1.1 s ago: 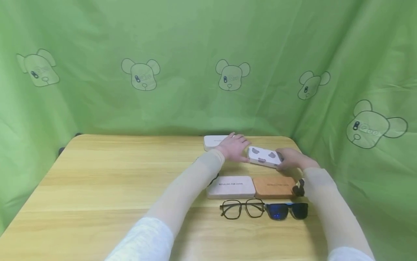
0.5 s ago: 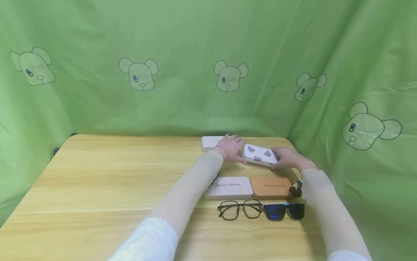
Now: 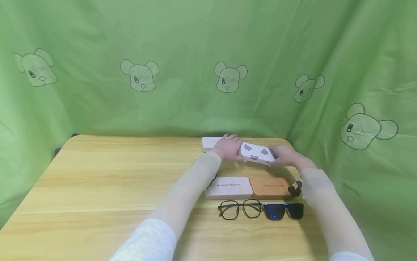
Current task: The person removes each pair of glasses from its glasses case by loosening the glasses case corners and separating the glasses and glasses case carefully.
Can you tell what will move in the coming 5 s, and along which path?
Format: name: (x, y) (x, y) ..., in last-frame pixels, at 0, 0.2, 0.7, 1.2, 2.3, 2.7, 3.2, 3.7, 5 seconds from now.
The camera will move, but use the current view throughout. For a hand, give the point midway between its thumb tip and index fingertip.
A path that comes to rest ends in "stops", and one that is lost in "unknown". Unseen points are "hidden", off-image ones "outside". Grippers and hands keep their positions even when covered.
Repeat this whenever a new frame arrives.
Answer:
white bear-patterned glasses case: (258, 154) (258, 154) (255, 153) (249, 151) (228, 152) (219, 154) (204, 162) (190, 171) (175, 184)
right hand: (276, 156) (277, 156) (275, 155) (269, 153) (250, 152) (242, 154) (228, 161) (215, 168) (200, 182)

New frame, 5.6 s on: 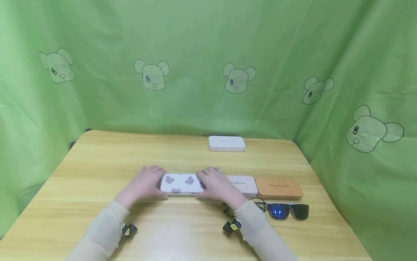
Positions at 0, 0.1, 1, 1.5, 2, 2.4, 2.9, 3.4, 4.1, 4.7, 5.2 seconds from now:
right hand: (206, 184) (207, 185) (207, 185) (204, 183) (203, 185) (204, 185) (203, 185) (204, 184) (204, 180) (205, 180) (206, 176)

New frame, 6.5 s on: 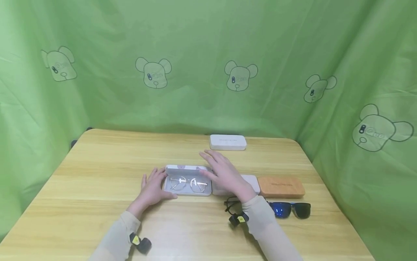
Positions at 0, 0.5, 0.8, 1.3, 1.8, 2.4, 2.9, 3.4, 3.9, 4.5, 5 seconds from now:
right hand: (211, 161) (209, 162) (206, 166) (198, 174) (197, 179) (197, 180) (198, 180) (199, 179) (199, 178) (200, 177) (201, 175)

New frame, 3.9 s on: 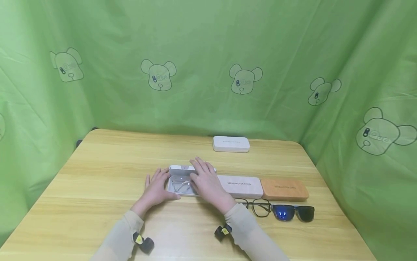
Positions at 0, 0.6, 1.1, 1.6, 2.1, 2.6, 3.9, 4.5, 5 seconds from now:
thin metal-framed glasses: (191, 186) (192, 184) (193, 182) (194, 183) (195, 188) (196, 193) (197, 205) stops
right hand: (202, 180) (203, 179) (205, 177) (206, 179) (210, 185) (210, 189) (210, 198) stops

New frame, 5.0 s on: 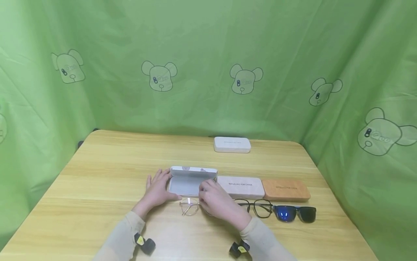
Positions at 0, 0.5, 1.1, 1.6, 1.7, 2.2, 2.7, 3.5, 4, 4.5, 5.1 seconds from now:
right hand: (211, 200) (211, 197) (217, 188) (216, 184) (215, 183) (210, 172) (207, 166) (208, 162) (207, 165) (206, 168) (206, 170)

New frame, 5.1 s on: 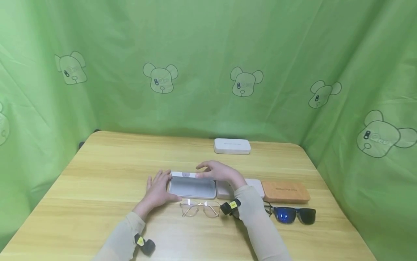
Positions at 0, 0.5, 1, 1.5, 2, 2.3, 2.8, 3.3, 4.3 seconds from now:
left hand: (189, 186) (189, 186) (188, 186) (188, 186) (188, 186) (188, 186) (188, 186) (186, 185) (198, 166)
right hand: (206, 171) (206, 176) (205, 182) (204, 183) (204, 183) (204, 184) (204, 185) (206, 184) (233, 156)

